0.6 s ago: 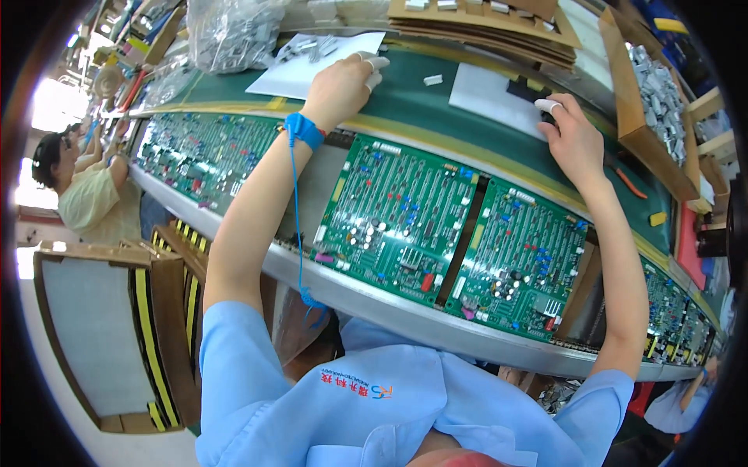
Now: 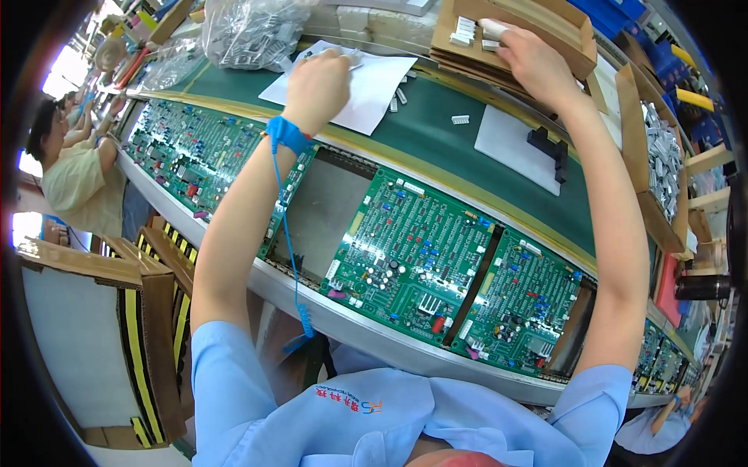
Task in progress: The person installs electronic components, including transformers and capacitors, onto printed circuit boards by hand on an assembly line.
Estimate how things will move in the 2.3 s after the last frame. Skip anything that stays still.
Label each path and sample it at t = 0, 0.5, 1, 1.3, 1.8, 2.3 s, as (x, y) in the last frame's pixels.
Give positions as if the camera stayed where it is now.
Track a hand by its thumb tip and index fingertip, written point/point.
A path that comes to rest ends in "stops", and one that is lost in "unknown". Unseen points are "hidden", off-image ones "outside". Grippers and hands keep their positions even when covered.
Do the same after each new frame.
small white plastic connector: (491, 46) (491, 46) (526, 57) hidden hidden hidden
left hand: (347, 77)/(355, 66) (430, 11)/outside (491, 15)/(487, 15) (499, 49)/(490, 44) unknown
right hand: (502, 46)/(490, 29) (470, 41)/(471, 36) (503, 52)/(506, 50) (570, 75)/(566, 64) (582, 147)/(576, 139) (556, 158)/(555, 138)

